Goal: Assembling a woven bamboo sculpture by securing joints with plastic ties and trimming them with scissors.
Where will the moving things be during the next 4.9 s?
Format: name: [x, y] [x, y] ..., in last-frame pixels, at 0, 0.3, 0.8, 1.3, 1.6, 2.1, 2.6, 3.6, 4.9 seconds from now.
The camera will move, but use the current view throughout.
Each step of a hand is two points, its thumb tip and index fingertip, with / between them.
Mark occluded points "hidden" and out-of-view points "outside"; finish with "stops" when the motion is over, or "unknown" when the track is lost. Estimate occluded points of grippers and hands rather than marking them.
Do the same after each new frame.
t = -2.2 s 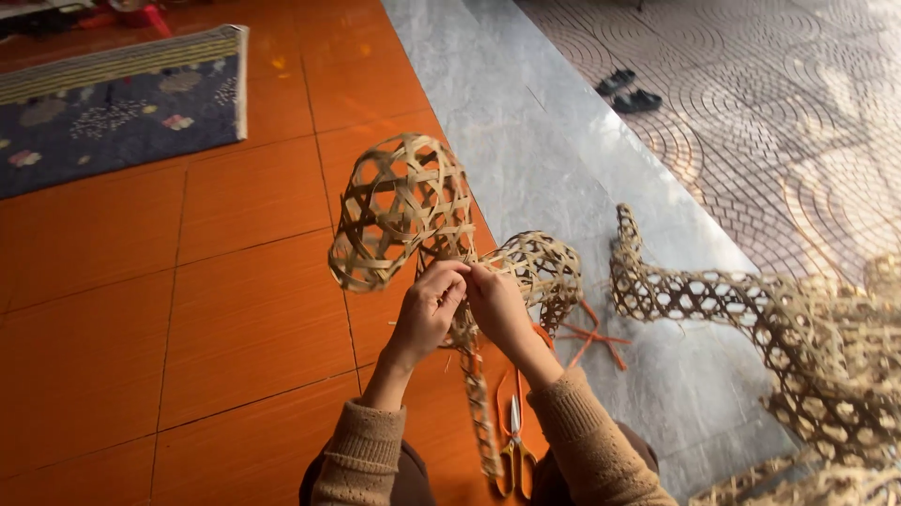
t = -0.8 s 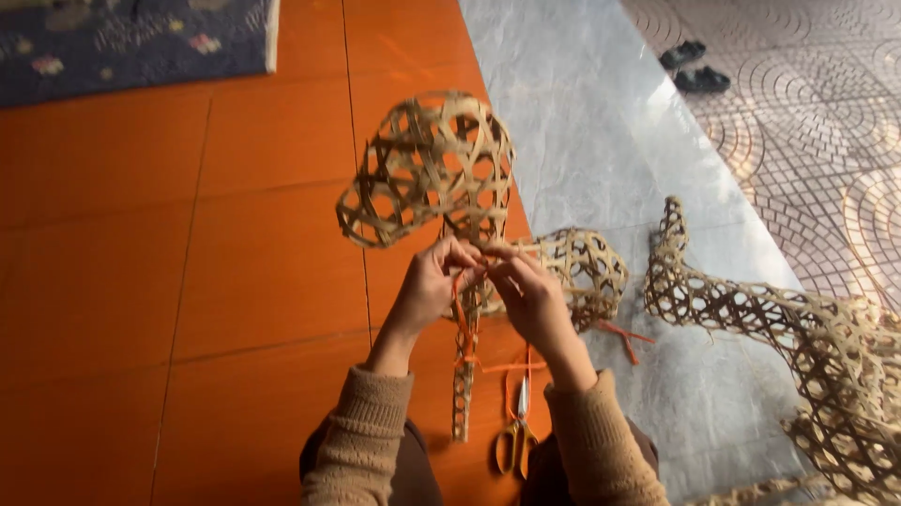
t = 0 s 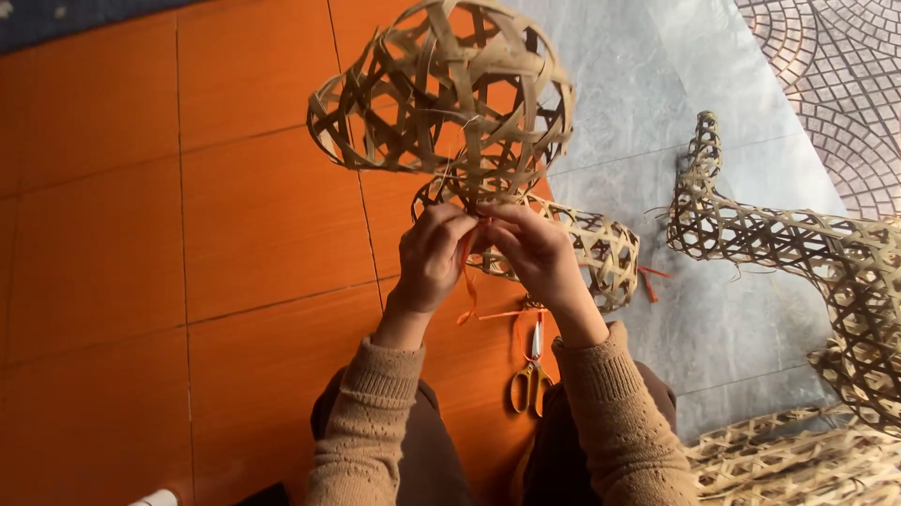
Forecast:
small woven bamboo horse: [493, 186] [487, 188] [492, 177] [472, 196] [466, 189] [448, 173] [462, 180] [475, 185] [468, 185]
orange plastic tie: [466, 260] [462, 256] [445, 277] [449, 278] [433, 279] [435, 264] [478, 250] [465, 216] [475, 207]
left hand: [477, 220]/[478, 222] [469, 218]/[472, 224] [476, 231]/[465, 244] [495, 242]/[491, 261] [479, 236]/[484, 254] [445, 219]/[444, 234] [464, 226]/[472, 223] [466, 219]/[454, 198] [461, 226]/[461, 237]
right hand: [483, 232]/[471, 207] [486, 234]/[477, 225] [516, 208]/[518, 215] [508, 208]/[507, 220] [494, 220]/[492, 232] [456, 220]/[456, 217] [473, 241]/[472, 247] [477, 229]/[469, 226] [495, 192]/[499, 209]

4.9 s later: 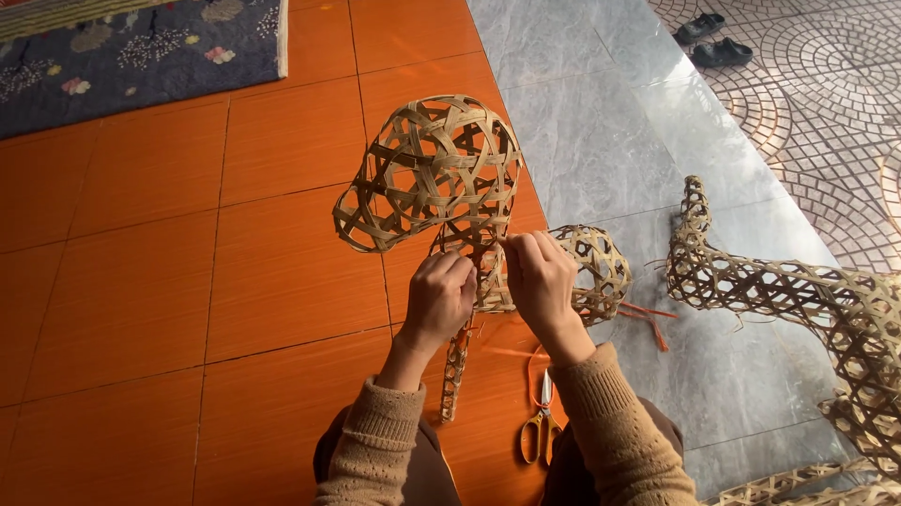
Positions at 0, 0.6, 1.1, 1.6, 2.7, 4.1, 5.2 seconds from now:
small woven bamboo horse: [481, 232] [484, 229] [481, 218] [475, 223] [488, 225] [492, 249] [492, 251]
yellow-handled scissors: [543, 415] [543, 415] [536, 415] [531, 415] [491, 293] [513, 463] [513, 463]
orange plastic tie: [487, 250] [468, 252] [463, 246] [454, 250] [463, 264] [486, 307] [496, 285]
left hand: [475, 267]/[475, 277] [468, 254]/[464, 251] [460, 252]/[457, 251] [452, 249]/[452, 250] [464, 255]/[467, 263] [461, 282]/[467, 276] [484, 286]/[483, 288]
right hand: [504, 237]/[508, 252] [485, 361]/[489, 362] unknown

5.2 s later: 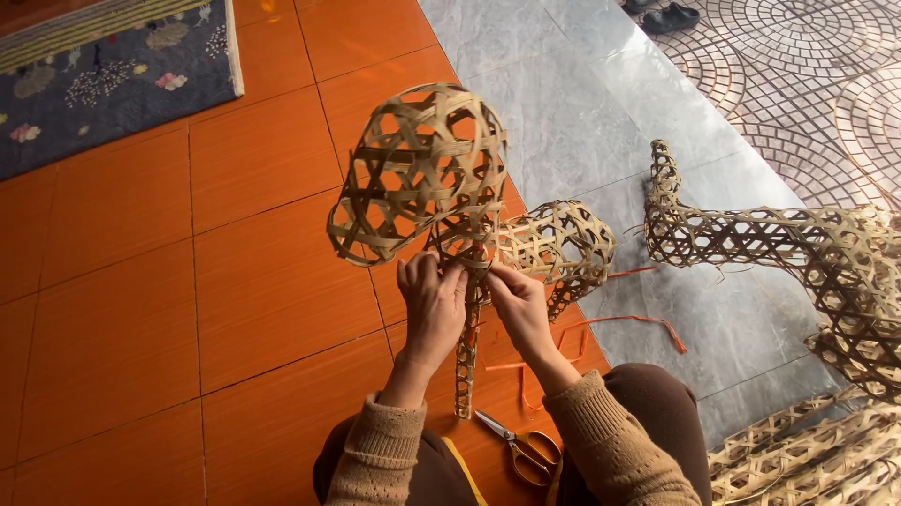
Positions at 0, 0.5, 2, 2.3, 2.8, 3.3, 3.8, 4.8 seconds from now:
small woven bamboo horse: [467, 236] [465, 242] [459, 249] [463, 242] [445, 244] [444, 257] [437, 253] [434, 254]
orange plastic tie: [476, 270] [468, 302] [475, 298] [471, 296] [446, 328] [464, 329] [446, 335] [406, 343]
left hand: [465, 272]/[464, 275] [455, 277]/[455, 275] [468, 298]/[471, 304] [470, 295]/[472, 294] [461, 301]/[462, 298] [433, 306]/[451, 320] [443, 302]/[444, 303] [448, 315]/[457, 311]
right hand: [486, 277]/[475, 267] [481, 282]/[464, 266] [481, 288]/[485, 300] [469, 315]/[469, 314] [470, 295]/[471, 295] [462, 306]/[463, 301] [460, 305]/[469, 310] [466, 294]/[468, 300]

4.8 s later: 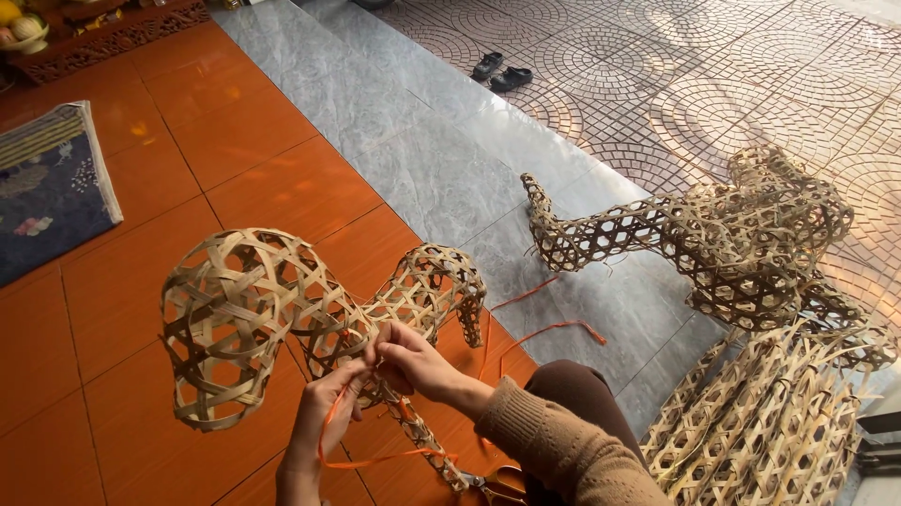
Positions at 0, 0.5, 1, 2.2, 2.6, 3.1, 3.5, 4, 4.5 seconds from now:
orange plastic tie: [331, 419] [360, 409] [384, 394] [372, 363] [396, 335] [379, 341] [365, 347] [373, 341] [378, 363]
left hand: [368, 377]/[377, 371] [375, 371]/[369, 383] [371, 374]/[376, 359] [379, 373]/[373, 365] [372, 363]/[371, 356] [364, 369]/[355, 351] [374, 375]/[367, 364] [369, 377]/[371, 386] [374, 366]/[377, 366]
right hand: [377, 351]/[380, 356] [385, 365]/[391, 363] [384, 375]/[389, 376] [383, 367]/[372, 356] [387, 375]/[375, 363] [378, 370]/[379, 369] [370, 366]/[370, 371] [385, 334]/[393, 335] [390, 395]/[376, 374]

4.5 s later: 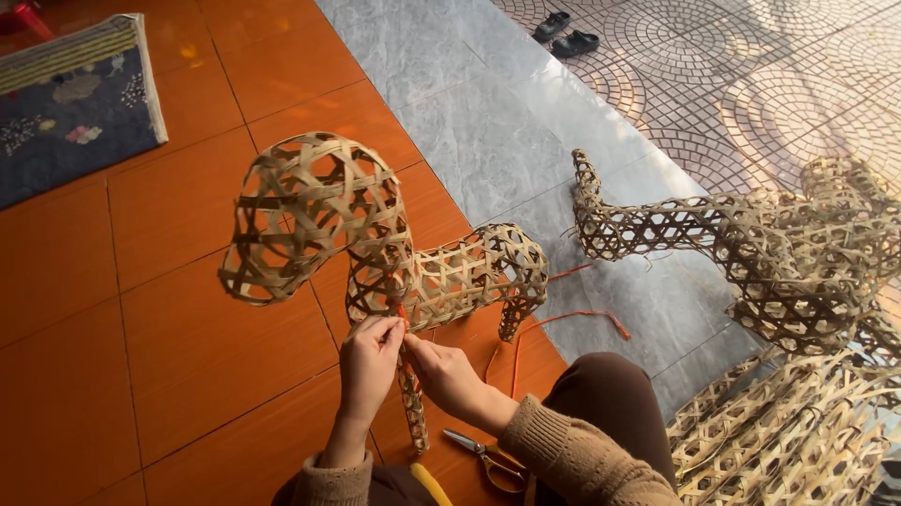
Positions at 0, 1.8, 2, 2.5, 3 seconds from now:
small woven bamboo horse: [387, 274] [393, 254] [391, 254] [395, 251] [390, 247]
yellow-handled scissors: [486, 453] [467, 422] [489, 378] [440, 320] [472, 416]
orange plastic tie: [401, 319] [396, 311] [397, 309] [394, 323] [436, 373]
left hand: [400, 323]/[403, 323] [384, 306]/[386, 306] [383, 307]/[384, 307] [385, 309]/[387, 312] [369, 318]/[381, 296]
right hand: [412, 355]/[401, 331] [478, 449]/[468, 434] [483, 400]/[469, 388] [431, 326]/[418, 336] [467, 421]/[475, 421]

